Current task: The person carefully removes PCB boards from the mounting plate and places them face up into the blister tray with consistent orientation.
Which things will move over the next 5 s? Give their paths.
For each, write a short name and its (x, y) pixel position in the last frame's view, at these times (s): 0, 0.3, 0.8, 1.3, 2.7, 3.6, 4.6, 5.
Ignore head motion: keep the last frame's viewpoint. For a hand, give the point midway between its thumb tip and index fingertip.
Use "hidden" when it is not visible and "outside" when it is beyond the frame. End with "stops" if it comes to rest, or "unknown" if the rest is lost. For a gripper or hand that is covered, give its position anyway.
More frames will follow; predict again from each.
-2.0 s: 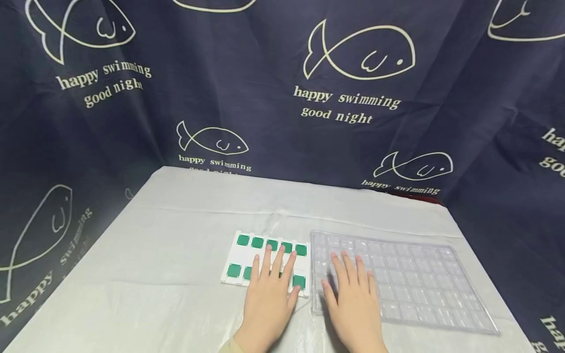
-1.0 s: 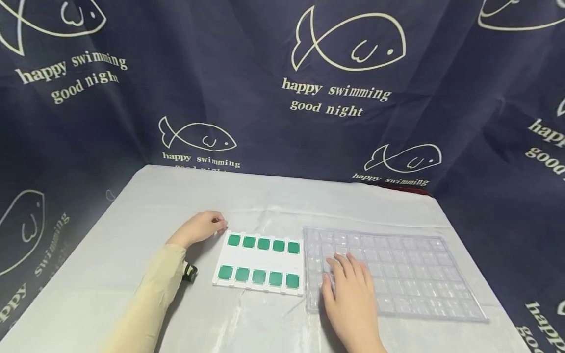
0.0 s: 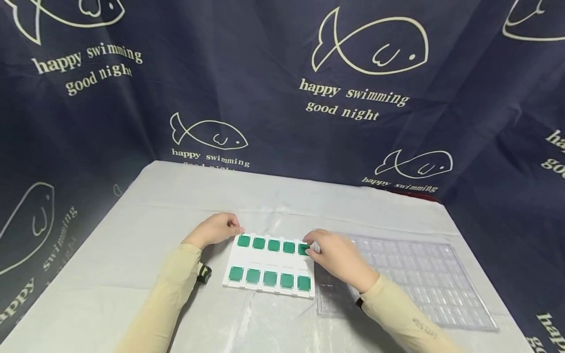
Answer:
green square PCB: (304, 249) (305, 248) (304, 249) (305, 248) (318, 234) (322, 238) hidden hidden
right hand: (311, 249) (306, 250) (307, 252) (307, 251) (323, 237) (327, 243) (317, 241) (292, 248)

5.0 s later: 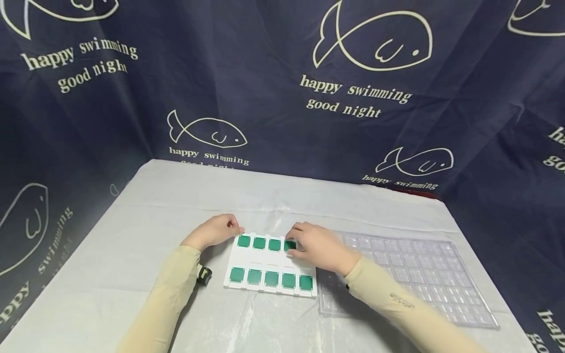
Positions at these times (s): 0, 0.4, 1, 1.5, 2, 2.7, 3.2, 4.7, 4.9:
green square PCB: (290, 246) (290, 246) (292, 244) (310, 231) (324, 237) (324, 249) stops
right hand: (293, 248) (291, 248) (292, 247) (311, 234) (327, 238) (333, 251) (332, 254) (328, 244) (325, 244)

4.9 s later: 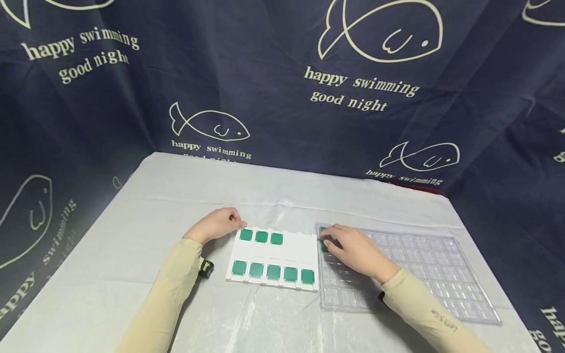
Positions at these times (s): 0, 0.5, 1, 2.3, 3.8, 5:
green square PCB: (276, 238) (276, 238) (276, 238) (293, 243) (328, 259) (327, 260)
right hand: (328, 239) (300, 233) (282, 238) (300, 246) (335, 261) (336, 265)

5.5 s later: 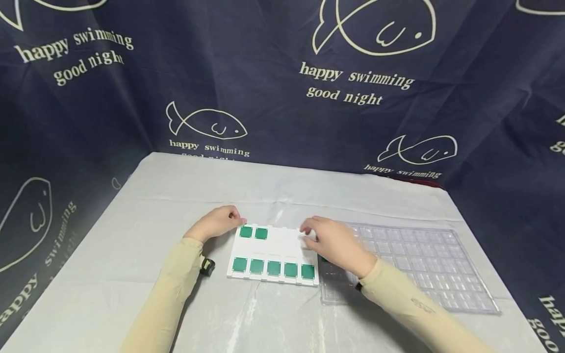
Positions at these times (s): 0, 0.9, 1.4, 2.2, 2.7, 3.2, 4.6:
green square PCB: (261, 233) (260, 232) (261, 232) (270, 228) (273, 232) (277, 237) (332, 264)
right hand: (308, 237) (265, 236) (265, 236) (273, 232) (283, 235) (286, 240) (341, 267)

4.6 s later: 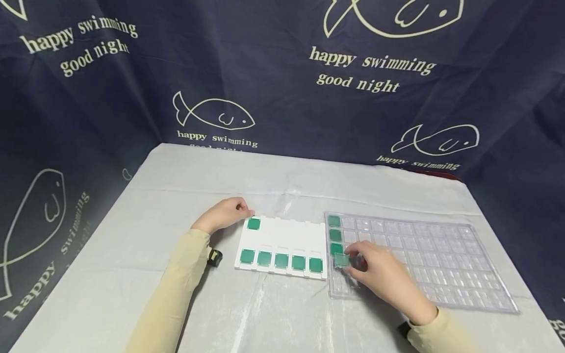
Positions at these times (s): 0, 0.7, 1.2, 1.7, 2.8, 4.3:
right hand: (351, 264) (348, 270) (348, 269) (345, 266) (281, 236) (254, 226)

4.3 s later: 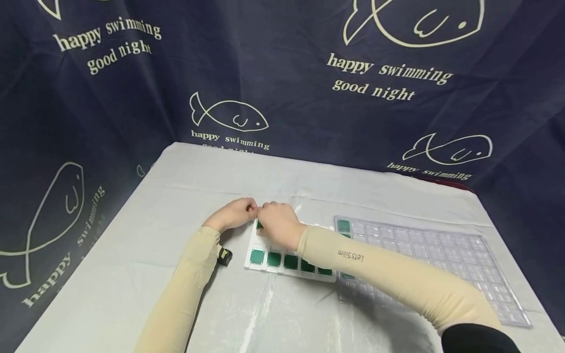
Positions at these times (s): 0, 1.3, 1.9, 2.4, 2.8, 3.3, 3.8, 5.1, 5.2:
green square PCB: (260, 225) (279, 227) (329, 246) (352, 277) (353, 285) stops
green square PCB: (325, 269) (325, 269) (325, 269) (325, 269) (325, 269) (325, 269) (327, 265) (324, 250) (327, 249)
right hand: (266, 227) (284, 232) (330, 252) (353, 281) (354, 289) (352, 285) (336, 262) (334, 255) (335, 253)

